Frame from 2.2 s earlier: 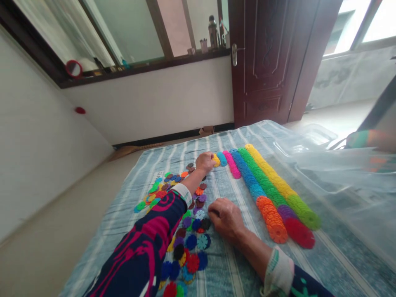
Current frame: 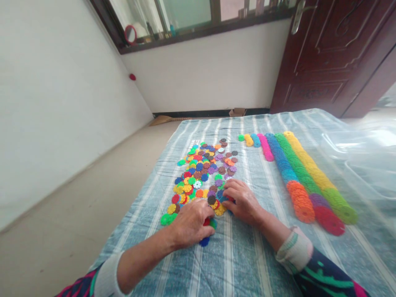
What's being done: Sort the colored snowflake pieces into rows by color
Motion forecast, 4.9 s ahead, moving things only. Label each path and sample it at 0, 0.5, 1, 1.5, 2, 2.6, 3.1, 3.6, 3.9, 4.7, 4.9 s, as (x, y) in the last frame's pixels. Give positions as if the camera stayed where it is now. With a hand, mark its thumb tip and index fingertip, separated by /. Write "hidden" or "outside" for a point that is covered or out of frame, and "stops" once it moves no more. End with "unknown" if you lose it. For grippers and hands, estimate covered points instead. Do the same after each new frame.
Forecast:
light blue snowflake piece: hidden (220, 199) (221, 195) (245, 163) (253, 143) stops
left hand: (210, 230)/(209, 225) (209, 218)/(211, 218) (217, 200)/(221, 201) (206, 187)/(209, 190) (202, 184)/(205, 186) (195, 179)/(198, 181) (205, 189)/(207, 193) (220, 208)/(218, 209) (221, 198)/(219, 202) (220, 194)/(218, 195) (215, 190)/(216, 196)
right hand: (223, 202)/(222, 199) (222, 200)/(223, 202) (223, 200)/(219, 198) (252, 163)/(243, 161) (259, 143)/(252, 142) (256, 144)/(251, 145) (232, 173)/(229, 175) (232, 208)/(227, 205) (233, 212)/(228, 205) (235, 194)/(237, 195) (241, 190)/(244, 192)

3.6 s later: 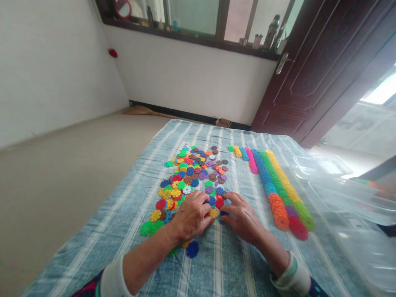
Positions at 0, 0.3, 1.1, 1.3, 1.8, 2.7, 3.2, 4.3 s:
light blue snowflake piece: hidden hidden (229, 199) (233, 198) (221, 209) (248, 162) (245, 159) (242, 161)
left hand: (211, 216)/(209, 217) (214, 206)/(210, 210) (211, 202)/(209, 203) (208, 197)/(207, 204) (219, 207)/(223, 214) (167, 172)/(168, 175) (159, 172)/(160, 175) (161, 175)/(164, 177)
right hand: (223, 217)/(218, 214) (223, 221)/(219, 214) (229, 203)/(231, 204) (233, 199)/(236, 201) (220, 210)/(222, 211) (252, 164)/(246, 161) (249, 158)/(243, 155) (213, 186)/(207, 186)

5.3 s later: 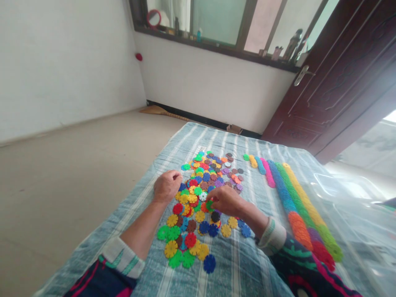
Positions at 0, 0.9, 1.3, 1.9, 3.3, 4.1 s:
green snowflake piece: (210, 203) (238, 166) (245, 157) stops
green snowflake piece: (209, 205) (237, 167) (245, 157) stops
left hand: (179, 176)/(181, 179) (179, 174)/(179, 177) (178, 175)/(179, 177) (179, 175)/(180, 178) (198, 191)/(198, 190) (195, 183)/(196, 184)
right hand: (214, 205)/(205, 204) (253, 158)/(250, 157) (249, 158)/(245, 157) (236, 165)/(233, 165) (203, 193)/(204, 197) (208, 190)/(206, 191)

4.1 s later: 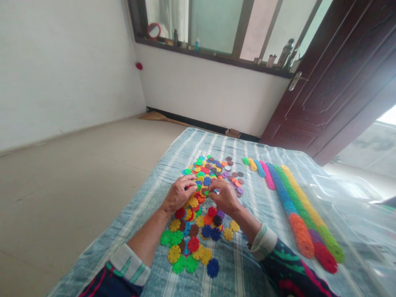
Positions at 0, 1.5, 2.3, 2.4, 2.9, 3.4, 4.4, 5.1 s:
green snowflake piece: (207, 193) (244, 160) stops
left hand: (196, 187)/(198, 189) (198, 175)/(198, 175) (199, 178)/(200, 177) (198, 179)/(199, 177) (199, 177)/(200, 177) (198, 175)/(198, 175) (200, 174)/(199, 174) (201, 171)/(201, 170)
right hand: (210, 194)/(208, 195) (249, 160)/(244, 159) (216, 170)/(216, 172) (211, 173)/(210, 176) (216, 177)/(212, 179) (215, 181)/(210, 180) (205, 178)/(206, 178) (201, 174)/(201, 170)

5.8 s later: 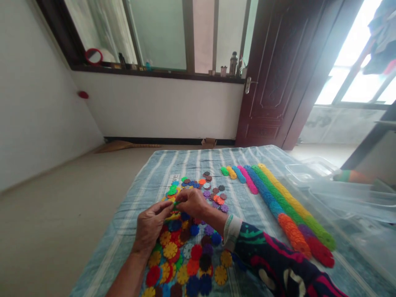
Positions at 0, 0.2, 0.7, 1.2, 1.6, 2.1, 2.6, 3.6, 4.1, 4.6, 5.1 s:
green snowflake piece: (175, 205) (177, 205) (224, 172) (224, 173) stops
left hand: (173, 206)/(172, 202) (176, 208)/(175, 204) (171, 206)/(170, 205) (172, 207)/(171, 207) (172, 207)/(170, 206) (176, 207)/(174, 207) (173, 198)/(173, 199) (177, 191)/(179, 188) stops
right hand: (177, 207)/(174, 205) (180, 207)/(176, 206) (229, 173)/(224, 173) (229, 171)/(223, 170) (225, 196)/(224, 202) (244, 240)/(244, 249) (244, 240)/(246, 251) stops

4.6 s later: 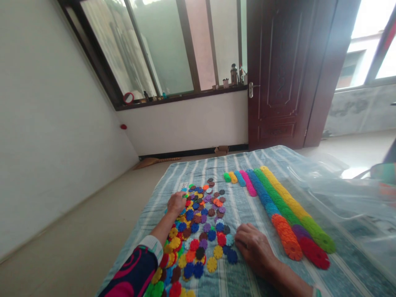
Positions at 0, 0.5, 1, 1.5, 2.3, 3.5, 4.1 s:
left hand: (184, 198)/(187, 194) (186, 199)/(189, 195) (185, 199)/(188, 195) (185, 199)/(188, 194) (185, 199)/(188, 194) (187, 198)/(188, 196) (175, 200)/(177, 202)

